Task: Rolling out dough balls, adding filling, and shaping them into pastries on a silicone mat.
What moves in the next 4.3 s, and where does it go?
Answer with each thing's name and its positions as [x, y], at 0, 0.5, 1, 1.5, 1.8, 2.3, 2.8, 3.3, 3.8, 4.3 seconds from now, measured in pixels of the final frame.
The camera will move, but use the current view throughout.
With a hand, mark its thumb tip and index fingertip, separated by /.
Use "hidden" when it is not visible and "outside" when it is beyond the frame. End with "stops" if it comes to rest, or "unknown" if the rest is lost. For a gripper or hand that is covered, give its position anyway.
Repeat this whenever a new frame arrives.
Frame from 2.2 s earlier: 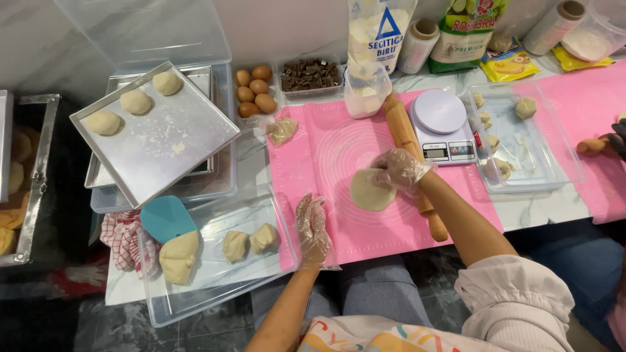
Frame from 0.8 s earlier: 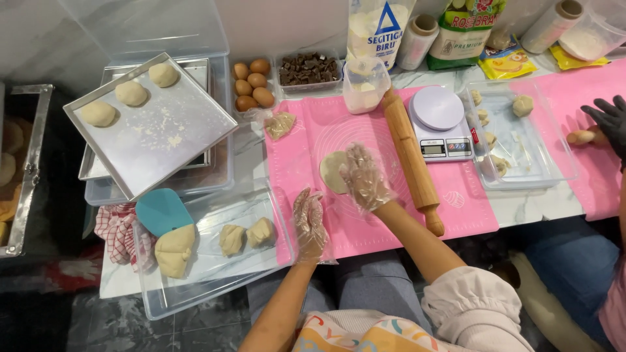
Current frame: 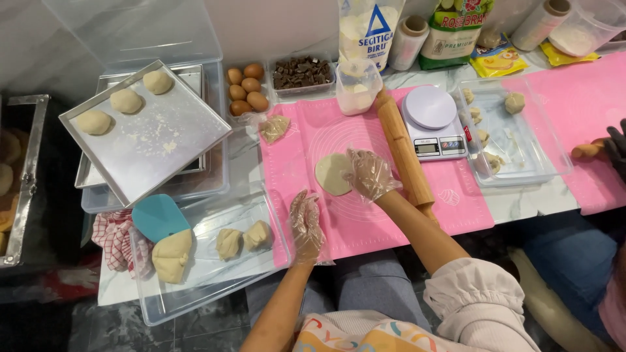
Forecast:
wooden rolling pin: [406, 156] [406, 156] [404, 157] [410, 163] [362, 173] [356, 170] [365, 167] [356, 171] [348, 174] [329, 179]
left hand: [312, 204]/[315, 195] [314, 202]/[315, 194] [317, 199]/[318, 194] [318, 200]/[320, 194] [316, 201]/[305, 186] [317, 202]/[322, 198] [318, 201]/[318, 194] [316, 202]/[321, 198] [304, 204]/[306, 193] [295, 204]/[282, 200]
right hand: [345, 178]/[352, 153] [358, 174]/[351, 160] [387, 162]/[412, 131] [393, 170]/[417, 148] [347, 183]/[363, 153] [341, 181]/[344, 147] [351, 165]/[358, 142] [345, 177]/[344, 143] [336, 173]/[344, 153] [335, 179]/[322, 161]

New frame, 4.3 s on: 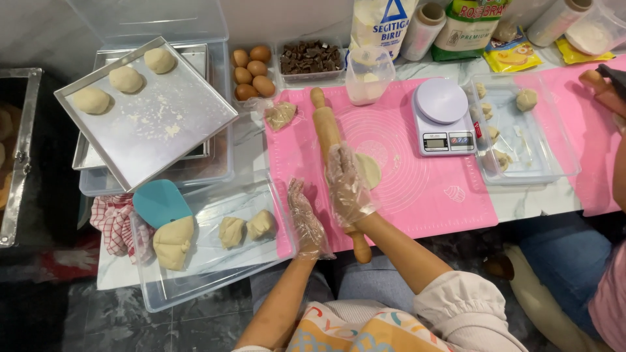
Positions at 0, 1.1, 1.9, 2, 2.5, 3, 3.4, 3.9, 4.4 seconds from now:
wooden rolling pin: [338, 172] [372, 162] [376, 157] [376, 158] [374, 156] [419, 156] [412, 157] [413, 155] [406, 129]
left hand: [302, 196]/[290, 192] [314, 198]/[310, 182] [312, 200]/[311, 183] [311, 199]/[312, 183] [310, 197]/[306, 179] [314, 198]/[311, 179] [312, 200]/[309, 180] [309, 199]/[307, 178] [311, 202]/[319, 183]
right hand: [343, 172]/[330, 153] [369, 161]/[371, 142] [373, 154]/[369, 141] [372, 152]/[368, 138] [366, 174]/[379, 147] [401, 154]/[422, 143] [395, 153]/[414, 143] [398, 151]/[428, 123] [452, 139]/[472, 127]

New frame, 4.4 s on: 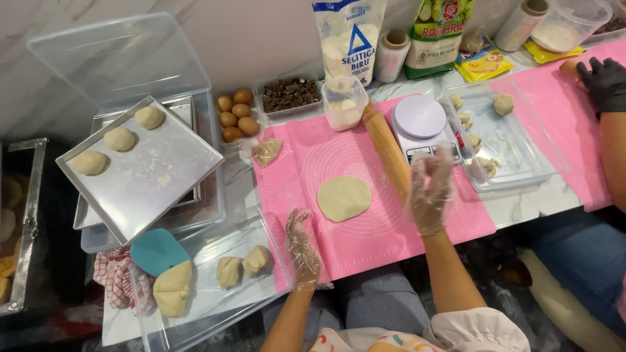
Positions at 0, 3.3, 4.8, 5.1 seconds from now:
left hand: [299, 235]/[307, 215] [303, 249]/[276, 230] [309, 214]/[312, 203] [327, 196]/[323, 186]
right hand: [422, 159]/[440, 144] [282, 100]/[277, 97] [365, 180]/[368, 177] [363, 189]/[365, 182]

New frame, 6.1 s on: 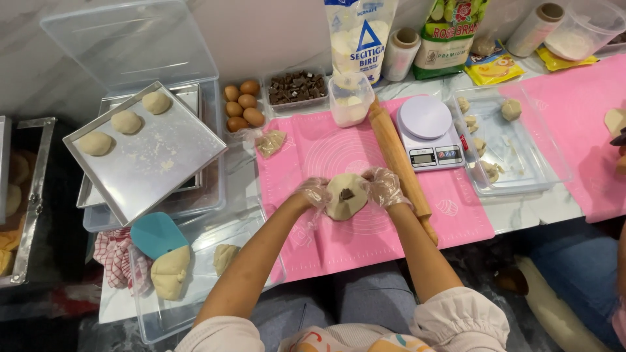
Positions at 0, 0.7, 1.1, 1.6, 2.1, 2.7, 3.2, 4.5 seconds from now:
dark chocolate chunk: [346, 194] [345, 194] [342, 194] [343, 182] [343, 180] [341, 180] hidden hidden
left hand: [331, 196]/[331, 186] [341, 184]/[340, 177] [339, 180]/[336, 177] [334, 178]/[331, 171] [330, 181]/[338, 169] [327, 181]/[333, 176] [338, 188]/[337, 176] [339, 188]/[337, 177]
right hand: [359, 181]/[359, 176] [340, 185]/[336, 178] [351, 208]/[354, 198] [348, 176]/[347, 165] [341, 169]/[338, 162] [347, 177]/[350, 168] [353, 173]/[347, 169] [345, 203]/[354, 184]

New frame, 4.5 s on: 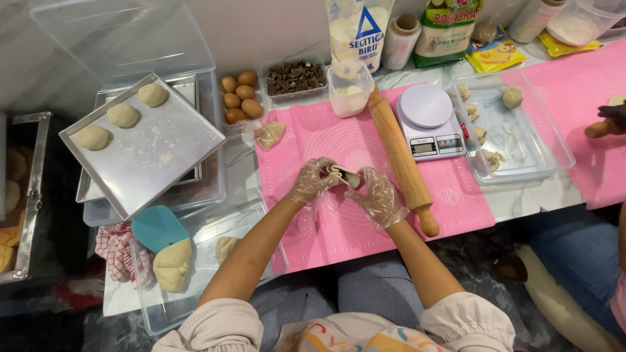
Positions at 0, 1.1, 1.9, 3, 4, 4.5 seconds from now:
left hand: [339, 178]/[338, 167] [334, 190]/[348, 164] stops
right hand: [346, 193]/[355, 173] [334, 196]/[343, 171] [352, 172]/[352, 164] [348, 186]/[349, 164] [345, 182]/[342, 177] [346, 187]/[343, 172]

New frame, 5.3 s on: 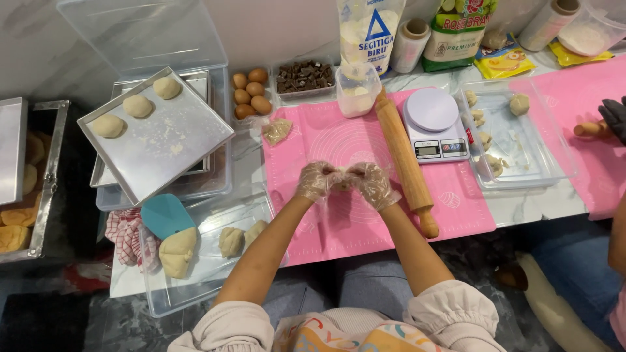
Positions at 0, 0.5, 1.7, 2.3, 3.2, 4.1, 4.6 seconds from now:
left hand: [338, 174]/[336, 170] [326, 173]/[324, 167] [339, 164]/[348, 160] [341, 185]/[351, 167] [348, 187]/[346, 174] [353, 189]/[347, 181] [350, 181]/[348, 174]
right hand: [348, 176]/[346, 171] [365, 168]/[362, 168] [359, 182]/[353, 172] [365, 185]/[363, 161] [349, 187]/[350, 178] [348, 184]/[349, 179] [356, 189]/[358, 180]

